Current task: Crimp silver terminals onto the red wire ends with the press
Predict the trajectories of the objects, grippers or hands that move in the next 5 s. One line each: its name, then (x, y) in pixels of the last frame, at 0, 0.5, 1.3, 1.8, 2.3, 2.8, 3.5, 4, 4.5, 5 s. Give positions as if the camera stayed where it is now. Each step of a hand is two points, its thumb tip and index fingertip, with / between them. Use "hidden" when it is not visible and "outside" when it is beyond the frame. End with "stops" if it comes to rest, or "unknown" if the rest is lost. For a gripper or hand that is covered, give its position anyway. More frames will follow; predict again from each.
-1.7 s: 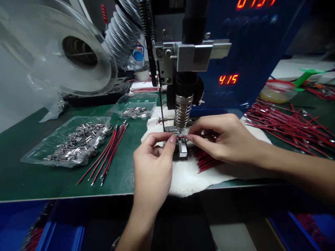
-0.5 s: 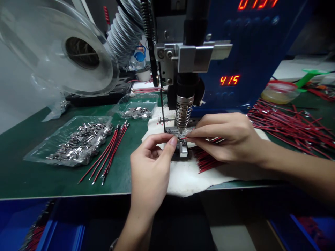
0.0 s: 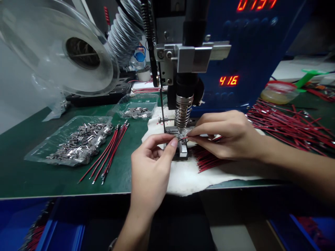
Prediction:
red wire: (187, 138) (187, 137) (187, 137) (187, 138) (187, 138) (199, 138) (202, 138) (201, 138) (192, 139) (187, 138)
right hand: (194, 140)/(189, 140) (195, 138)/(190, 138) (194, 141)/(187, 139) (194, 140)/(186, 140) (193, 140)/(187, 141) (214, 142)/(203, 139) (224, 135)/(219, 139) (213, 138)/(209, 142) (200, 140)/(194, 140) (191, 140)/(186, 141)

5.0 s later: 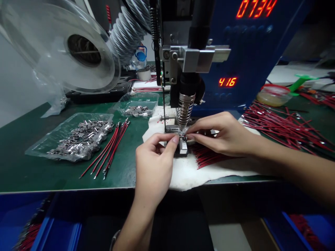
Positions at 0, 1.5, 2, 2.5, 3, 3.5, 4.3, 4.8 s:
left hand: (180, 137)/(177, 138) (178, 137)/(177, 138) (179, 137)/(177, 138) (178, 135)/(175, 138) (178, 135)/(174, 139) (177, 134)/(174, 140) (170, 132)/(173, 142) (170, 132)/(173, 142)

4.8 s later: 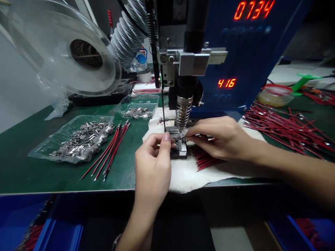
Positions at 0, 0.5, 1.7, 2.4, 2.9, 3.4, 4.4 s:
red wire: (186, 137) (186, 137) (187, 137) (186, 137) (186, 138) (187, 138) (200, 148)
silver terminal: (178, 137) (178, 138) hidden hidden (179, 138) (179, 138) (183, 149)
left hand: (170, 134)/(173, 144) (170, 134)/(173, 144) (170, 134)/(172, 145) (170, 133)/(172, 150) (168, 133)/(170, 151) (164, 132)/(168, 150) (165, 136)/(172, 151)
right hand: (193, 139)/(188, 140) (193, 138)/(188, 140) (192, 138)/(187, 141) (192, 139)/(188, 141) (192, 140)/(187, 140) (193, 139)/(187, 141) (198, 149)/(194, 152)

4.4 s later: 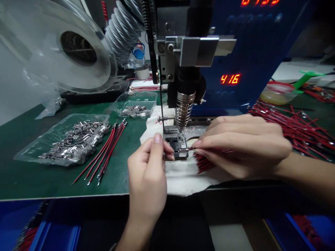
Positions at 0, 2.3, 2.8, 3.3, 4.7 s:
red wire: (202, 149) (121, 156) stops
silver terminal: (183, 150) (129, 127) stops
silver terminal: hidden hidden (119, 134) (166, 125) (177, 135)
right hand: (200, 152)/(196, 155) (205, 147)/(201, 149) (205, 145)/(198, 149) (203, 147)/(198, 150) (197, 142)/(189, 141)

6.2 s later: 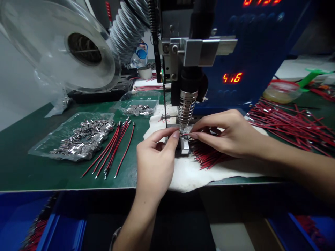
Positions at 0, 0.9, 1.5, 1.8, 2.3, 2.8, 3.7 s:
left hand: (181, 133)/(180, 130) (180, 132)/(179, 134) (180, 133)/(177, 133) (180, 133)/(177, 134) (182, 133)/(179, 134) (182, 132)/(175, 135) (180, 131)/(175, 134)

